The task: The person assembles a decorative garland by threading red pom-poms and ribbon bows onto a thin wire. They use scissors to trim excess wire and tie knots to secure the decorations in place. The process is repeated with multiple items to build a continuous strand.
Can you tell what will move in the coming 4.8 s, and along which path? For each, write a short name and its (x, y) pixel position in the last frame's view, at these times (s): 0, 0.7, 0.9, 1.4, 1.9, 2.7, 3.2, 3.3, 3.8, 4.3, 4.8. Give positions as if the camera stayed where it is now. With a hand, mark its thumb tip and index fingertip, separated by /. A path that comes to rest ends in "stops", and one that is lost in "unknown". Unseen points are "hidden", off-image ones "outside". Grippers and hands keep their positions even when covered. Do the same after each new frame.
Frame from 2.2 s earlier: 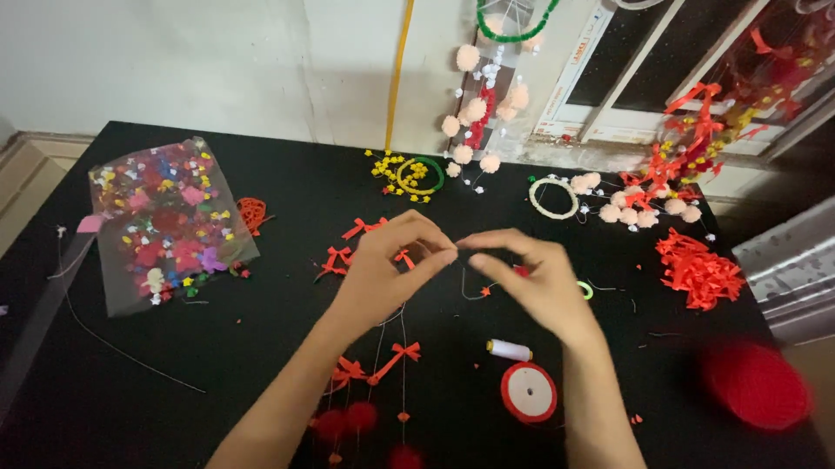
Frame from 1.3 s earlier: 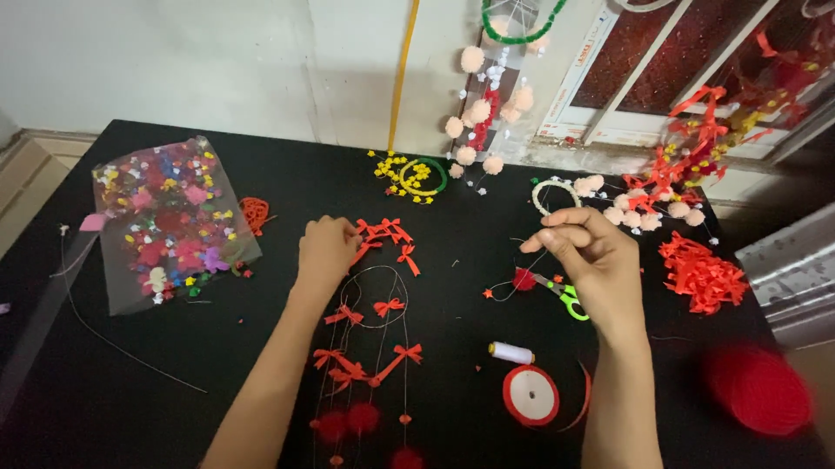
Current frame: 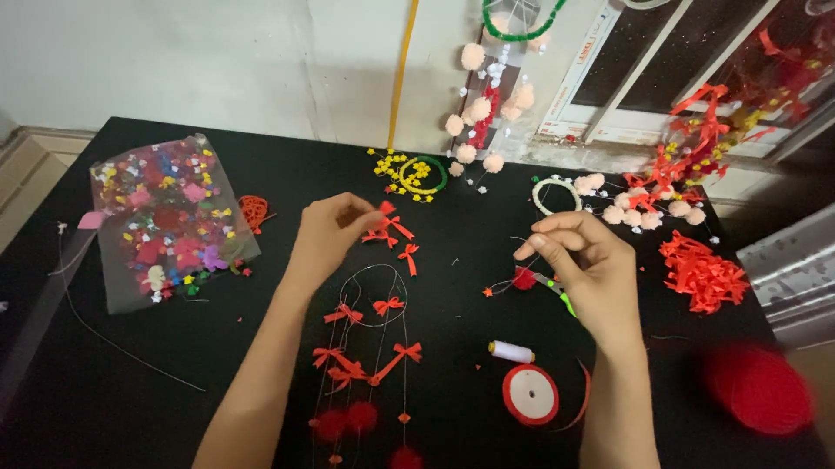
red ribbon bow: (385, 210) (452, 247) (459, 248) (464, 244) (468, 246) (475, 252) (455, 235) (460, 239) (477, 257) (460, 281) (468, 294)
left hand: (387, 217)/(378, 216) (449, 252)/(455, 234) (451, 257)/(454, 230) (455, 259)/(450, 218) (457, 265)/(451, 212) (460, 263)/(462, 220) (442, 251)/(432, 201) (449, 254)/(443, 213) (465, 258)/(465, 246) (453, 251)/(456, 252) (426, 230)/(428, 231)
right hand: (531, 239)/(531, 231) (470, 278)/(463, 257) (466, 273)/(461, 254) (470, 274)/(462, 256) (476, 274)/(466, 261) (477, 270)/(462, 276) (472, 264)/(471, 268) (477, 263)/(480, 274) (474, 271)/(474, 273) (472, 272)/(470, 270) (476, 283)/(472, 284)

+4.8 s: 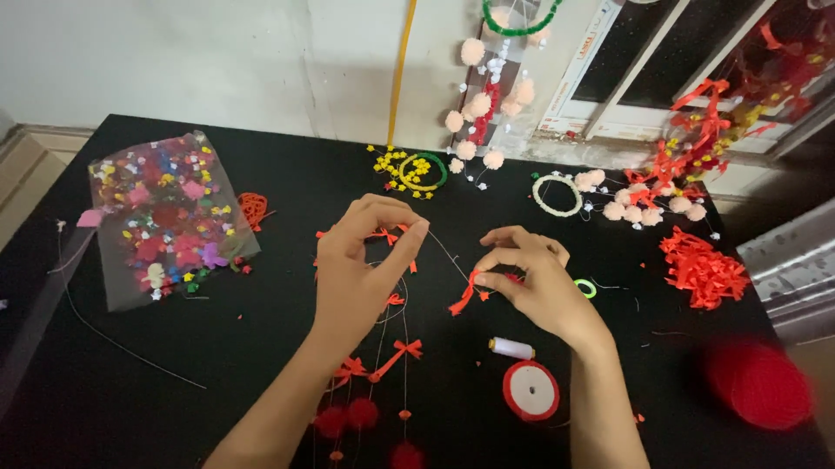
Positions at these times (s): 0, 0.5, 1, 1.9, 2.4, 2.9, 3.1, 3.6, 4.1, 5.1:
red ribbon bow: (467, 290) (465, 284) (488, 323) (452, 285) (452, 285) (448, 274) (444, 280) (431, 304) (446, 311) (444, 306)
green-handled scissors: (582, 287) (582, 287) (582, 287) (582, 287) (549, 285) (592, 307) (619, 307) hidden (507, 323) (517, 310)
left hand: (424, 227)/(427, 227) (430, 231)/(434, 229) (475, 271)/(479, 272) (401, 214)/(401, 207) (393, 209)/(395, 205) (382, 203)/(385, 200) (384, 207)/(387, 212) (442, 242)/(446, 254) (448, 249)/(450, 265) (450, 247)/(450, 264)
right hand: (475, 279)/(472, 281) (478, 282)/(478, 276) (474, 287)/(469, 277) (588, 307)/(591, 300) (560, 297)/(567, 286) (615, 321)/(616, 313) (636, 315)/(642, 324) (535, 334)/(528, 315) (533, 328)/(524, 312) (534, 315)/(526, 314)

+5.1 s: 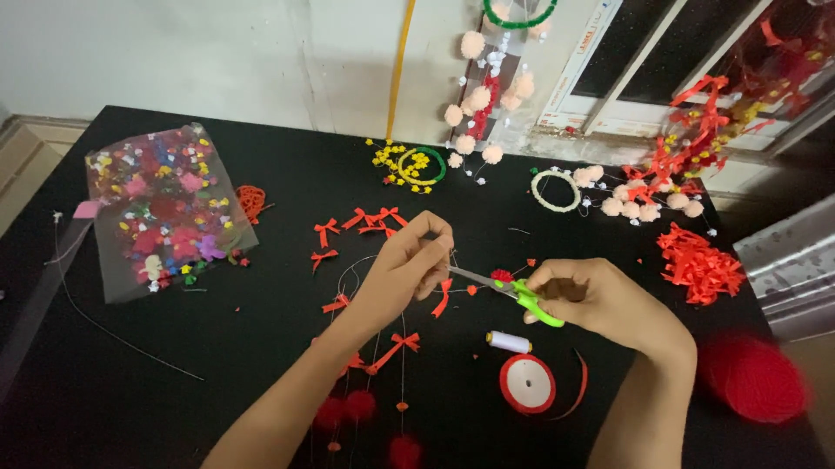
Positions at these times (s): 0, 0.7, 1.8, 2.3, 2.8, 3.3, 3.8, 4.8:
red ribbon bow: (442, 297) (439, 297) (435, 299) (434, 298) (432, 294) (432, 282) (425, 296) (495, 310)
green-handled scissors: (515, 292) (523, 294) (593, 273) stops
left hand: (449, 238)/(448, 255) (448, 237)/(448, 251) (458, 244)/(463, 249) (460, 245)/(466, 248) (422, 218)/(451, 228) (423, 222)/(450, 219) (426, 222)/(445, 228) (358, 273)/(346, 261)
right hand: (532, 307)/(524, 306) (537, 315)/(526, 307) (559, 234)/(559, 230) (475, 264)/(469, 262) (569, 256)/(567, 256) (446, 258)/(439, 240) (451, 268)/(426, 259) (531, 253)/(521, 253)

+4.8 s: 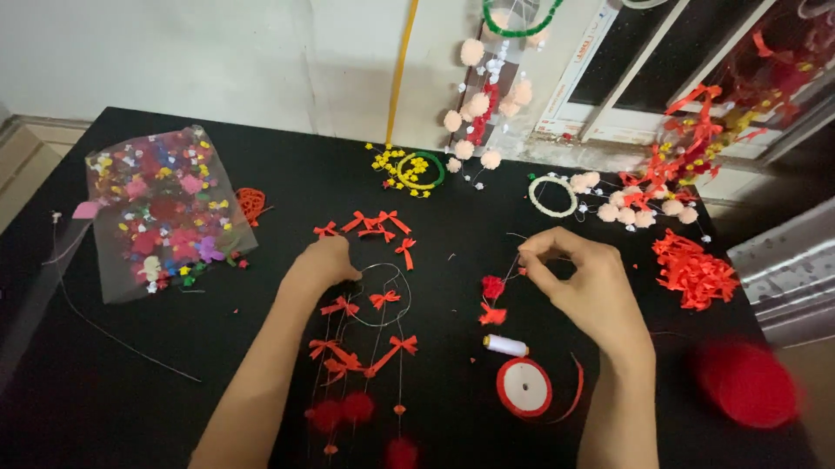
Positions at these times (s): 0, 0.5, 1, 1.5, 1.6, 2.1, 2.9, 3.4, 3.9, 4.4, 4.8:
red ribbon bow: (492, 314) (502, 305) (519, 282) (505, 302) (500, 302) (524, 295) (525, 296) (520, 336) (485, 295) (499, 276) (502, 270)
thread strand with red pom-pom and beads: (492, 287) (492, 286) (493, 287) (492, 293) (491, 295) (498, 316) (488, 349) (480, 447) (444, 425) (435, 400) (427, 382)
wire hoop with hanging red bows and pom-poms: (364, 344) (362, 344) (365, 348) (366, 369) (345, 391) hidden outside (461, 440) (414, 421) (450, 394) (440, 412)
left hand: (356, 277)/(344, 264) (346, 288)/(341, 285) (369, 280)/(369, 281) (376, 246)/(379, 255) (379, 241)/(379, 252) (412, 214)/(407, 231) (426, 158)/(414, 177) (469, 151)/(470, 174) (488, 178)/(485, 194) (504, 152)/(471, 197) (501, 237)/(497, 252)
right hand: (527, 259)/(518, 259) (555, 248)/(542, 261) (580, 239)/(567, 265) (564, 254)/(567, 268) (563, 261)/(565, 270) (553, 247)/(557, 253) (601, 207)/(596, 209) (586, 184)/(581, 187) (516, 210)/(519, 204) (526, 194)/(525, 193) (533, 177)/(527, 179)

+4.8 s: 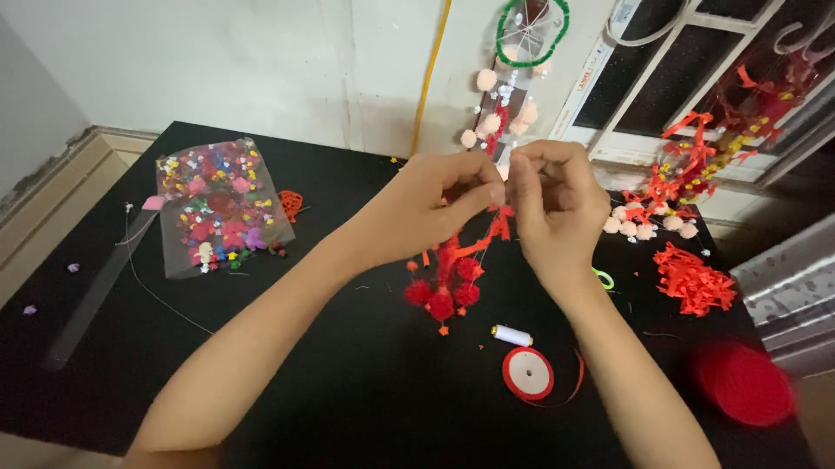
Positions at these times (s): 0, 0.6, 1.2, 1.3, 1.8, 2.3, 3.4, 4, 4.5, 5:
wire hoop with hanging red bows and pom-poms: (451, 261) (464, 264) (458, 254) (457, 254) (450, 223) (436, 238) (427, 228) (441, 239) (453, 244) (444, 238)
left hand: (498, 192)/(496, 205) (485, 172)/(489, 178) (494, 187)/(492, 177) (491, 188)/(488, 179) (460, 156)/(457, 167) (452, 179)/(456, 190) (445, 178)/(447, 185) (452, 193)/(447, 185) (465, 208)/(469, 197) (462, 199)/(464, 206)
right hand: (523, 154)/(519, 155) (512, 153)/(509, 152) (507, 157)/(506, 154) (504, 158)/(501, 151) (511, 182)/(501, 185) (463, 176)/(458, 164) (442, 206)/(436, 201) (467, 204)/(463, 203) (477, 202)/(472, 203) (478, 202)/(471, 202)

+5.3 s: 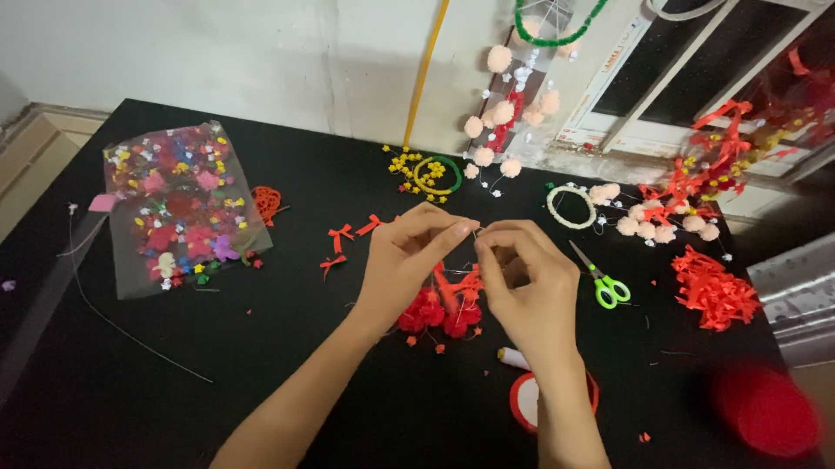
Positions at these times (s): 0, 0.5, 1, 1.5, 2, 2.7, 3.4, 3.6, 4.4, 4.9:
wire hoop with hanging red bows and pom-poms: (449, 287) (456, 299) (458, 293) (463, 301) (462, 299) (465, 302) (465, 291) (463, 296) (475, 299) (473, 299)
left hand: (471, 229)/(477, 227) (479, 244)/(485, 258) (474, 240)/(479, 259) (471, 254)/(480, 267) (475, 242)/(482, 267) (480, 256)/(482, 277) (468, 236)/(478, 253) (474, 240)/(482, 257) (488, 252)/(494, 250) (487, 250)/(488, 255)
right hand: (483, 249)/(475, 248) (496, 252)/(487, 250) (498, 246)/(495, 243) (476, 263)/(476, 260) (479, 256)/(477, 250) (493, 265)/(492, 277) (492, 245)/(493, 239) (488, 246)/(486, 247) (500, 247)/(493, 254) (499, 249)/(492, 256)

